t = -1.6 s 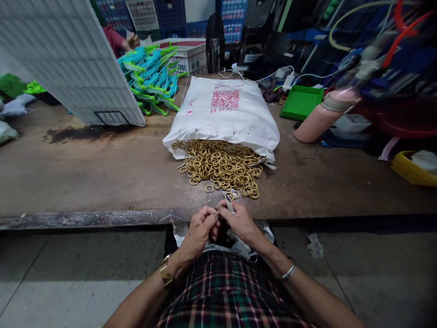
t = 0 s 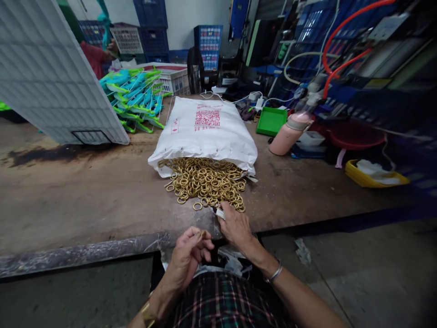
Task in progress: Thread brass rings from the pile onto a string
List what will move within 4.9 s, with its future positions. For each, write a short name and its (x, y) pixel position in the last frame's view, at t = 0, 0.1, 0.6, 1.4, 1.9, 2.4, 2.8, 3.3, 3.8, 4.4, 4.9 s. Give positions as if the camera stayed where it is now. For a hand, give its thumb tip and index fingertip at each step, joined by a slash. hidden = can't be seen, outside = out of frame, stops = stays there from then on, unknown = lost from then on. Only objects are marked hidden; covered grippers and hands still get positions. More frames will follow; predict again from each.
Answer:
small white-handled knife: (220, 213) (219, 213) (214, 224) (215, 218) (207, 228) (208, 228) (221, 213) (220, 215) (216, 215) (213, 218) (206, 227)
bunch of brass rings: (201, 234) (201, 233) hidden hidden hidden hidden (191, 253) (192, 244) hidden hidden hidden
brass ring: hidden hidden (205, 221) (202, 227) (200, 228) (200, 234) hidden hidden hidden hidden hidden
brass ring: hidden hidden hidden (218, 212) (218, 212) (218, 212) (216, 216) (213, 220) (204, 231) (198, 228) (193, 230)
left hand: (204, 231)/(205, 236) (201, 229)/(202, 227) (202, 222)/(200, 220) (199, 227)/(200, 234) (198, 227)/(199, 235) (201, 237)/(202, 248) (198, 228)/(201, 236) (199, 228)/(197, 233) (204, 233)/(207, 234) (197, 228)/(199, 236) (196, 226)/(196, 236)
right hand: (222, 216)/(220, 208) (224, 216)/(220, 210) (207, 224)/(206, 230) (206, 220)/(204, 228) (209, 234)/(202, 235) (214, 232)/(208, 229) (222, 214)/(223, 209) (218, 216)/(217, 214) (204, 221)/(204, 223) (204, 217)/(207, 228) (209, 232)/(202, 230)

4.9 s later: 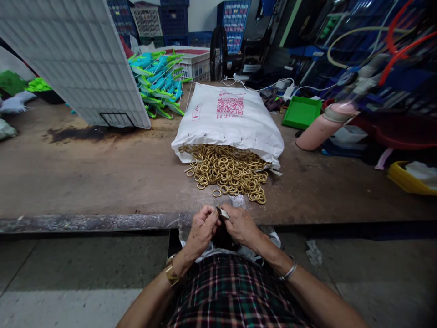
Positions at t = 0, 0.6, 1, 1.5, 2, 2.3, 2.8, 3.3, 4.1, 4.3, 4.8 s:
small white-handled knife: (224, 213) (219, 199) (216, 195) (225, 206) (227, 202) (228, 202) (220, 209) (221, 200) (225, 198) (223, 206) (222, 199)
bunch of brass rings: hidden (213, 232) (204, 220) hidden hidden hidden hidden (210, 232) (201, 219) (204, 221) (201, 214)
brass ring: (216, 193) (216, 193) (216, 198) (216, 205) (216, 207) (217, 208) (215, 208) (219, 211) hidden hidden hidden
brass ring: hidden hidden hidden hidden hidden hidden hidden hidden (218, 199) (213, 206) (211, 206)
left hand: (219, 210)/(217, 219) (218, 213)/(223, 224) (205, 211)/(205, 208) (215, 205)/(214, 206) (217, 207)/(216, 213) (216, 207)/(216, 213) (213, 205)/(213, 211) (215, 213)/(215, 220) (204, 203)/(207, 206) (207, 201)/(210, 205) (213, 206)/(215, 211)
right hand: (228, 218)/(220, 216) (223, 200)/(219, 191) (219, 201)/(220, 191) (219, 205)/(219, 204) (218, 202)/(221, 210) (220, 201)/(221, 209) (223, 213)/(217, 213) (227, 203)/(222, 199) (223, 198)/(220, 196) (219, 207)/(216, 204) (213, 201)/(218, 213)

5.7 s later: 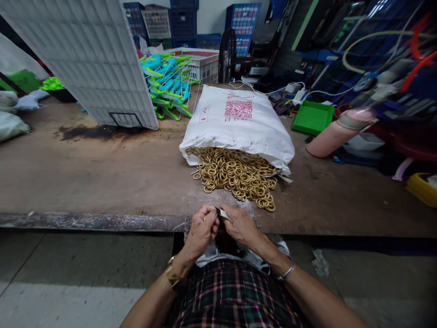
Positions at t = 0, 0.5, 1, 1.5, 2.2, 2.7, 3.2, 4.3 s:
small white-handled knife: (223, 213) (221, 214) (206, 190) (215, 190) (237, 203) (236, 204) (226, 212) (217, 186)
bunch of brass rings: hidden hidden (205, 232) (200, 226) (206, 218) (212, 220) hidden (205, 227)
left hand: (217, 210)/(216, 216) (216, 211)/(214, 218) (209, 213)/(212, 221) (203, 212)/(204, 215) (219, 208)/(219, 215) (226, 211)/(226, 218) (222, 210)/(220, 216) (211, 211)/(214, 210)
right hand: (227, 218)/(221, 217) (226, 219)/(220, 215) (214, 194)/(208, 185) (216, 192)/(212, 191) (223, 204)/(225, 211) (226, 206)/(229, 215) (226, 215)/(223, 218) (221, 189)/(221, 184)

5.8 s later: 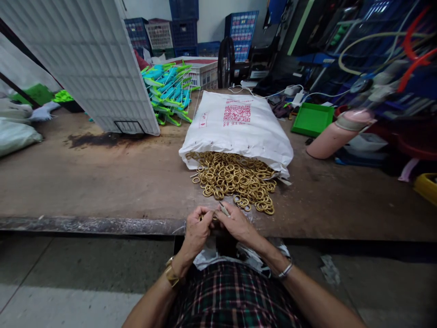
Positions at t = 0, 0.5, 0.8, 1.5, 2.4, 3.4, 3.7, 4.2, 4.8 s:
small white-handled knife: (225, 210) (231, 203) (227, 208) (223, 216) (223, 209) (223, 194) (226, 204) (225, 214) (228, 207)
bunch of brass rings: (201, 218) (203, 222) (202, 222) hidden hidden (205, 232) (200, 228) (207, 231) (213, 233)
brass ring: hidden hidden hidden hidden hidden hidden (217, 203) (214, 217) (217, 216)
left hand: (213, 210)/(212, 216) (218, 217)/(220, 216) (215, 214)/(216, 218) (212, 211)/(212, 217) (216, 220)/(215, 227) (209, 217)/(208, 218) (205, 213)/(202, 218) (211, 215)/(211, 219) (219, 216)/(219, 222)
right hand: (215, 212)/(218, 217) (218, 209)/(218, 209) (214, 210)/(217, 215) (221, 216)/(217, 219) (227, 214)/(223, 210) (222, 197)/(222, 194) (222, 205)/(221, 204) (217, 215)/(217, 217) (218, 210)/(221, 219)

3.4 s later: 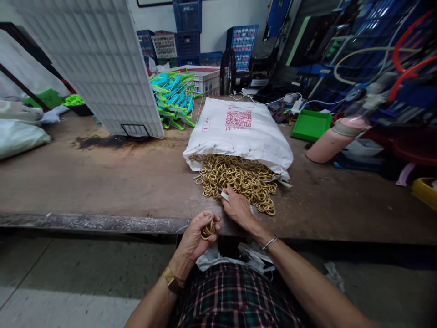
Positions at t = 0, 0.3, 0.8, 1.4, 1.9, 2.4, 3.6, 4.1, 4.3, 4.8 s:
small white-handled knife: (225, 195) (228, 204) (228, 213) (230, 206) (231, 209) (226, 215) (228, 208) (222, 195) (222, 195) (229, 202)
bunch of brass rings: (208, 230) (203, 226) (210, 229) (216, 231) (216, 232) (214, 230) (221, 246) (221, 254) (219, 255) hidden
brass ring: hidden (219, 204) (217, 216) (220, 215) (220, 215) (219, 215) (225, 229) hidden hidden hidden
left hand: (212, 215)/(211, 217) (208, 212)/(206, 217) (215, 214)/(214, 218) (222, 215)/(222, 221) (222, 215)/(222, 221) (218, 214)/(219, 220) (225, 231)/(226, 240) (226, 241)/(227, 244) (227, 241)/(227, 237) (234, 247)/(237, 254)
right hand: (224, 197)/(224, 195) (225, 205)/(223, 204) (220, 214)/(220, 216) (221, 209)/(224, 218) (221, 209)/(224, 218) (226, 216)/(222, 219) (234, 213)/(229, 211) (223, 196)/(226, 194) (224, 198)/(225, 194) (229, 201)/(226, 199)

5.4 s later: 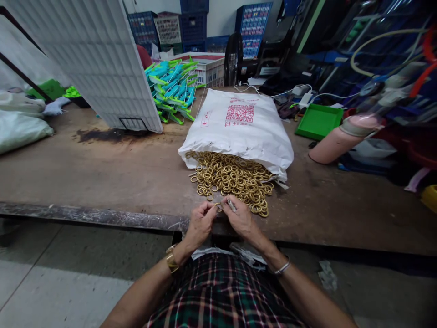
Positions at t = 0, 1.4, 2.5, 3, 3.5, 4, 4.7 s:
small white-handled knife: (231, 205) (218, 210) hidden hidden (224, 199) (226, 203) (216, 214)
right hand: (222, 203)/(222, 208) (220, 214)/(216, 212) unknown

